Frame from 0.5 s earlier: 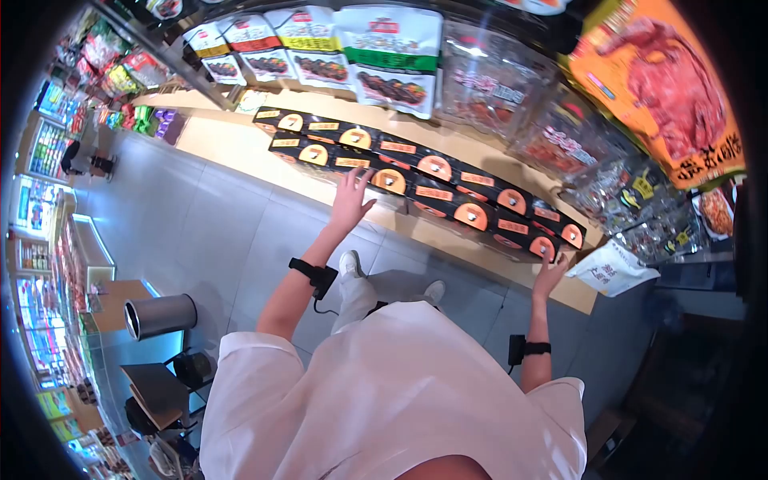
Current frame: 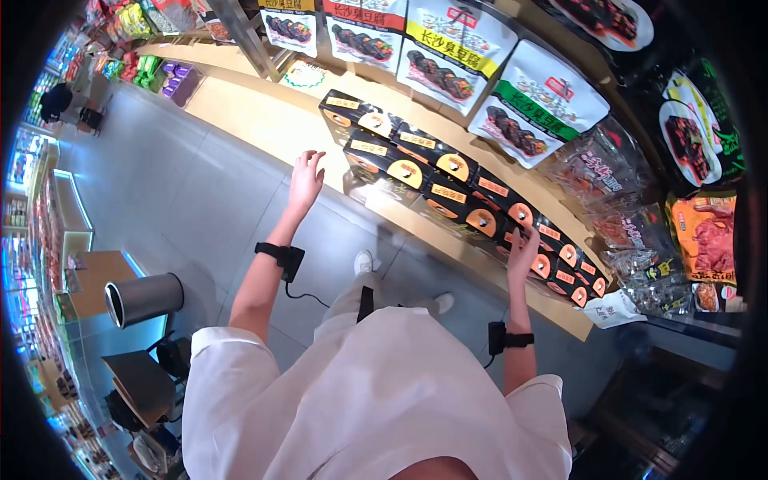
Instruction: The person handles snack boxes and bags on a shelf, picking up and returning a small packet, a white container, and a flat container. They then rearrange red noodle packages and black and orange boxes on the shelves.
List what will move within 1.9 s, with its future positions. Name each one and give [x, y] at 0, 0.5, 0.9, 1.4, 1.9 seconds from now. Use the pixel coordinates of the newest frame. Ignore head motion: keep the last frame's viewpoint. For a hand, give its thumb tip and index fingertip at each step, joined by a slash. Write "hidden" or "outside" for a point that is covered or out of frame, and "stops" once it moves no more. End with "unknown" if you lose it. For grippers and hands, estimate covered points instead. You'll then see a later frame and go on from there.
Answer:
left hand: [322, 173]/[322, 155] [343, 120]/[358, 92] [347, 127]/[370, 102] [400, 162]/[407, 137] [505, 255]/[525, 236]
right hand: [517, 230]/[526, 226] [502, 245]/[509, 242] [512, 306]/[516, 305] [511, 294]/[522, 292] [539, 266]/[525, 270]

